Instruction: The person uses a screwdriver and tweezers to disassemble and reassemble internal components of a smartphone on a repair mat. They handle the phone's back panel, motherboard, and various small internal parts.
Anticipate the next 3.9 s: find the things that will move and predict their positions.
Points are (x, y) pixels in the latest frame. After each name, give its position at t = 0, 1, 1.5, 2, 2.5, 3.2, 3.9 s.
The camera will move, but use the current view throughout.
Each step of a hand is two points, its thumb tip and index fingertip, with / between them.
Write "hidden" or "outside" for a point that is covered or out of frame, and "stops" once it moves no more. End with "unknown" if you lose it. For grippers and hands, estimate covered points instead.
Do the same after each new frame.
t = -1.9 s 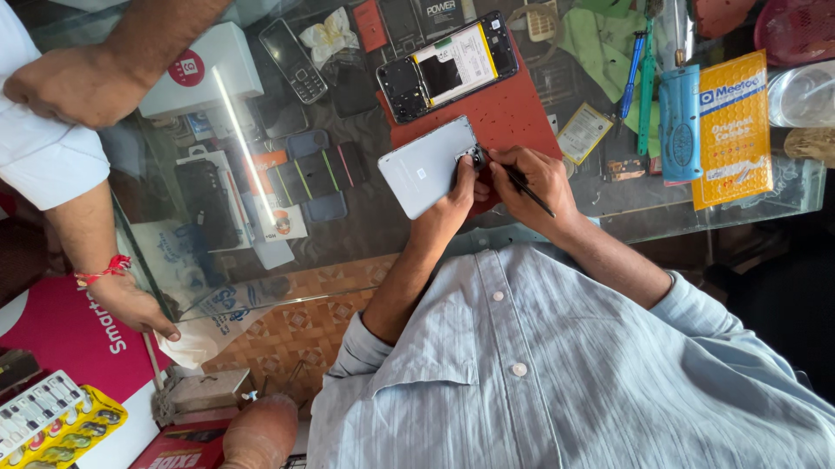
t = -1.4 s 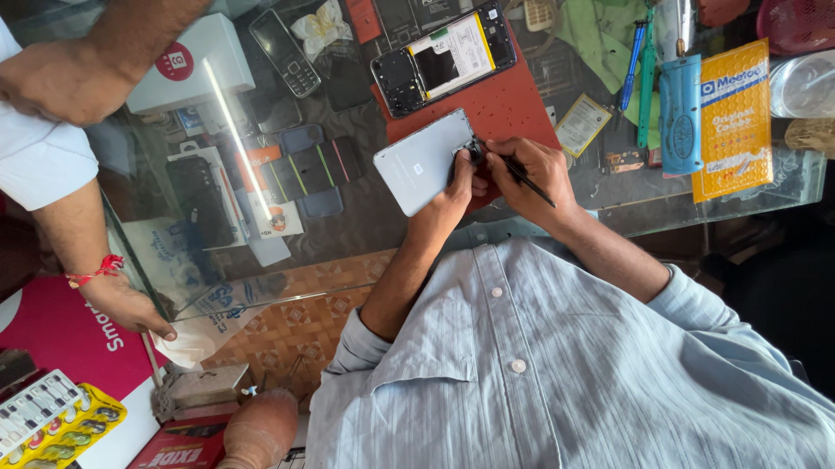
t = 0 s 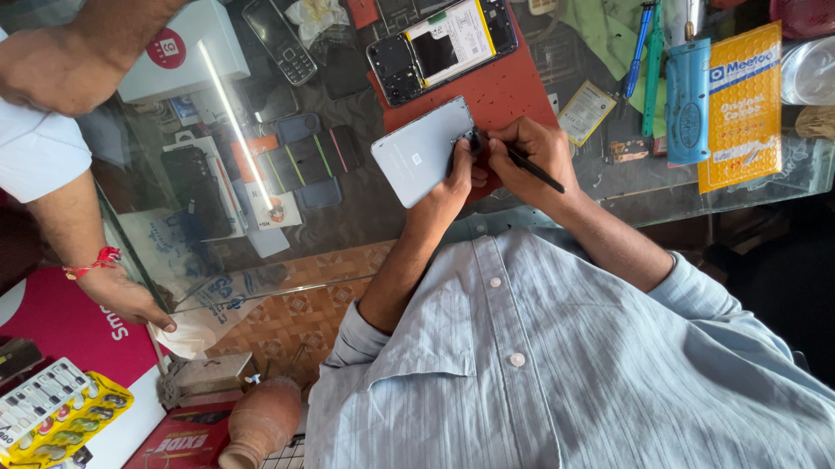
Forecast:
gray phone back panel: (424, 151) (422, 162) (440, 167) (333, 232) (308, 281) (425, 177) (449, 196)
black tweezers: (531, 167) (543, 162) (541, 167) (426, 207) (393, 243) (580, 155) (535, 186)
left hand: (461, 148)/(457, 143) (472, 159)/(467, 149) (487, 159)/(479, 148) (387, 217)/(384, 214) (359, 257)/(367, 268) (478, 178)/(477, 174) (487, 184)/(487, 187)
right hand: (497, 140)/(502, 141) (508, 134)/(497, 125) (507, 146)/(513, 137) (410, 205)/(412, 194) (376, 248)/(383, 239) (542, 121)/(551, 118) (513, 161)/(519, 154)

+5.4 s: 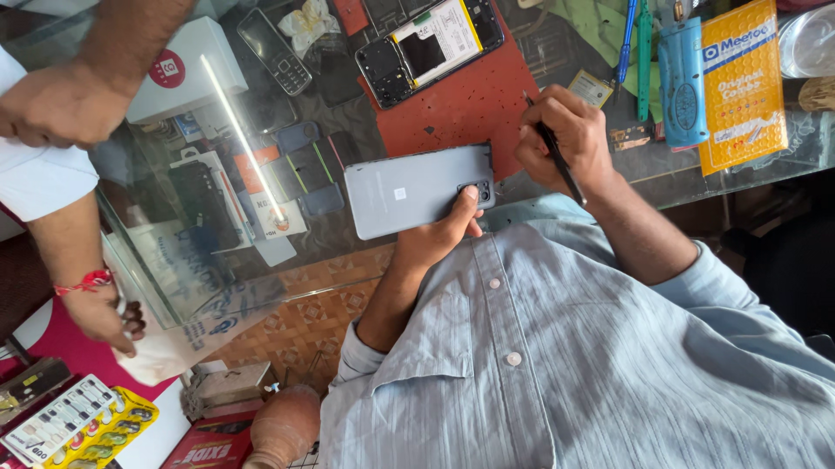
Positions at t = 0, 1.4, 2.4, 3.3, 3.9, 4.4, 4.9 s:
gray phone back panel: (420, 190) (444, 208) (429, 202) (461, 207) (409, 171) (426, 168) (426, 163)
black tweezers: (557, 156) (528, 189) (542, 181) (533, 180) (551, 171) (535, 170) (536, 174)
left hand: (472, 190)/(472, 193) (480, 190)/(479, 196) (480, 194)/(477, 202) (485, 190)/(482, 179) (461, 159)/(465, 166) (472, 207)/(496, 216) (474, 170)/(456, 130)
right hand: (529, 129)/(529, 126) (501, 165)/(507, 158) (500, 160)/(503, 158) (500, 158)/(504, 145) (516, 137)/(507, 133) (501, 147)/(508, 128) (500, 149)/(500, 134)

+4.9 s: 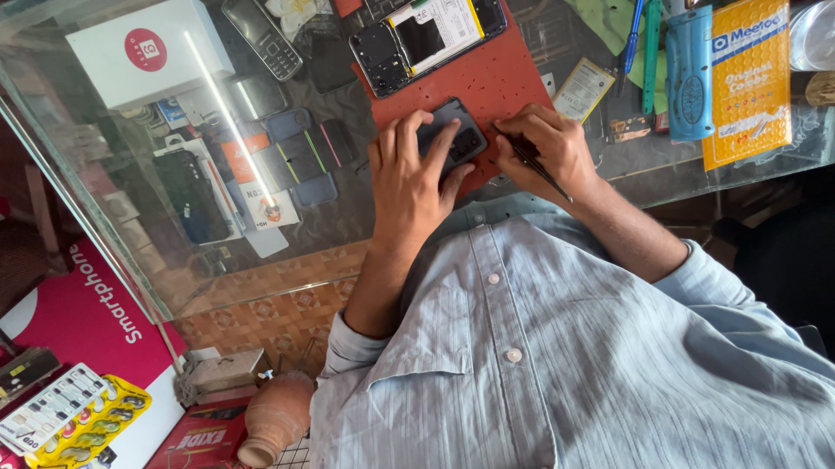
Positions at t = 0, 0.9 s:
black tweezers: (538, 168) (509, 156)
right hand: (501, 142)/(501, 125) (474, 130)/(475, 117)

